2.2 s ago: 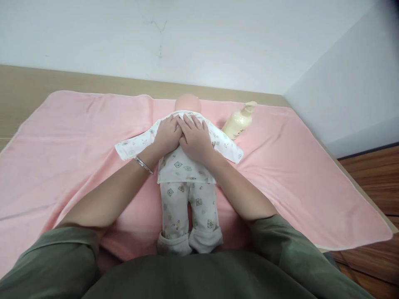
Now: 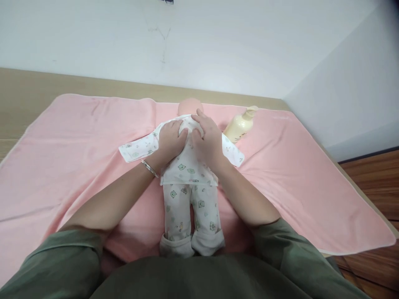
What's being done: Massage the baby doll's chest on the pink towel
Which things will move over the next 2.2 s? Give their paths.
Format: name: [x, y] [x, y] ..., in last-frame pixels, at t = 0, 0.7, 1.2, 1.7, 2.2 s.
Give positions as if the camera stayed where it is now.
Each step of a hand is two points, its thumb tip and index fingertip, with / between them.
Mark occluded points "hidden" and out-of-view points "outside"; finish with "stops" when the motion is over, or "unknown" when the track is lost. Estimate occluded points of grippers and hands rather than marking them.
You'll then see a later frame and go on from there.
left hand: [184, 129]/[185, 127] [185, 128]/[185, 125] [185, 129]/[185, 125] [189, 133]/[183, 123] [241, 130]/[245, 118]
right hand: [196, 132]/[186, 120] [193, 135]/[182, 125] [193, 133]/[184, 117] [198, 132]/[185, 125] [258, 97]/[252, 82]

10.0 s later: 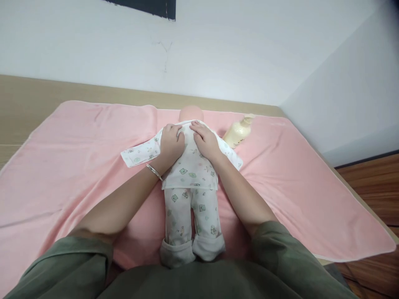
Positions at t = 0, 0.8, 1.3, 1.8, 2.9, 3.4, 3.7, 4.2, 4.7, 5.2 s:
left hand: [178, 134]/[183, 130] [179, 134]/[184, 129] [189, 137]/[188, 130] [181, 132]/[184, 137] [193, 144]/[194, 139] [187, 134]/[188, 134] [187, 134]/[187, 129] stops
right hand: [195, 134]/[187, 127] [187, 143]/[189, 129] [192, 133]/[196, 124] [187, 146]/[183, 132] [196, 133]/[198, 127] [193, 143]/[195, 134] [193, 137]/[196, 128] stops

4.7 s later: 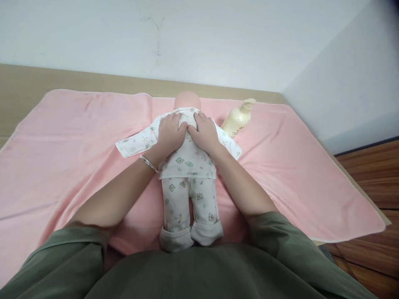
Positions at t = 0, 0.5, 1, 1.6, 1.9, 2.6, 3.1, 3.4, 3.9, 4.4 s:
left hand: [183, 123]/[182, 116] [183, 123]/[183, 116] [183, 123]/[184, 116] [183, 122]/[183, 118] [186, 128]/[187, 127] [184, 125]/[185, 125] [181, 127]/[183, 131] [180, 125]/[181, 129] [181, 128]/[185, 131] [180, 123]/[183, 121]

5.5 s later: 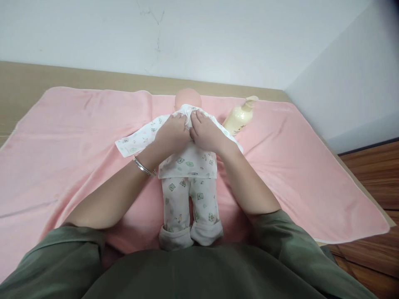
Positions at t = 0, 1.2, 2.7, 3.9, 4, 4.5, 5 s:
left hand: [184, 128]/[188, 128] [181, 120]/[183, 121] [183, 132]/[184, 139] [184, 121]/[181, 124] [184, 120]/[181, 124] [184, 122]/[181, 123] [184, 128]/[182, 139]
right hand: [191, 128]/[191, 114] [195, 128]/[194, 128] [194, 119]/[194, 121] [192, 120]/[193, 120] [192, 120]/[194, 120] [191, 120]/[193, 120] [190, 125]/[193, 122]

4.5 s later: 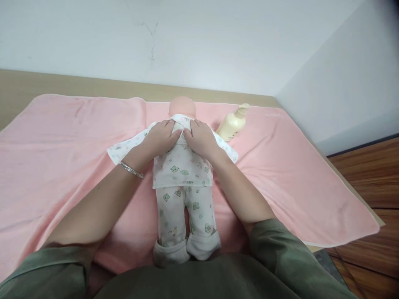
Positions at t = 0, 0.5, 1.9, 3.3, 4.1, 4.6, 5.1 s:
left hand: [178, 129]/[176, 131] [178, 136]/[177, 147] [174, 133]/[175, 135] [179, 135]/[180, 136] [176, 127]/[174, 124] [176, 127]/[173, 123] [177, 129]/[176, 121]
right hand: [186, 128]/[188, 128] [185, 133]/[188, 130] [182, 135]/[185, 130] [188, 126]/[189, 126] [185, 128]/[187, 125] [185, 126]/[188, 119] [185, 126]/[188, 122]

